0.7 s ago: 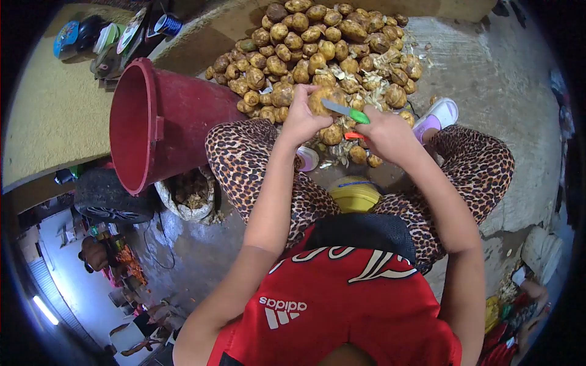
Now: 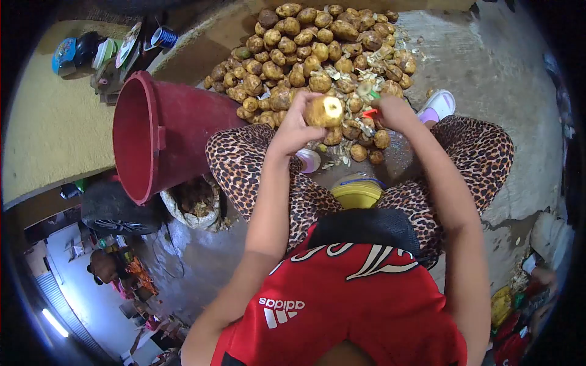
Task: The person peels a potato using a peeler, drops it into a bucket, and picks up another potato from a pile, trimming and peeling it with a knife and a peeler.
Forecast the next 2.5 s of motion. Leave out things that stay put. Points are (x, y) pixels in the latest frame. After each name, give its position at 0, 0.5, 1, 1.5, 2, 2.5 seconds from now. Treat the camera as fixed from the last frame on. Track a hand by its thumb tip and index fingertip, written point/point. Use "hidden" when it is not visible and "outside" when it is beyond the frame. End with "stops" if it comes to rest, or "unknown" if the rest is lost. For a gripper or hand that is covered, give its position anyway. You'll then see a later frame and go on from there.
potato: (323, 112) (311, 100) (316, 99) (316, 102) (305, 96) (312, 100)
green-handled knife: (374, 94) (336, 107) (334, 106) (353, 100) (340, 97) (333, 111)
orange peeler: (370, 113) (342, 130) (338, 127) (353, 122) (341, 121) (341, 134)
left hand: (327, 129)/(320, 95) (324, 117)/(307, 89) (326, 114)/(304, 90) (327, 118)/(312, 96) (323, 109)/(293, 87) (322, 117)/(305, 91)
right hand: (374, 118)/(374, 110) (356, 131)/(355, 126) (352, 126)/(350, 125) (366, 124)/(366, 120) (353, 123)/(351, 118) (355, 133)/(351, 128)

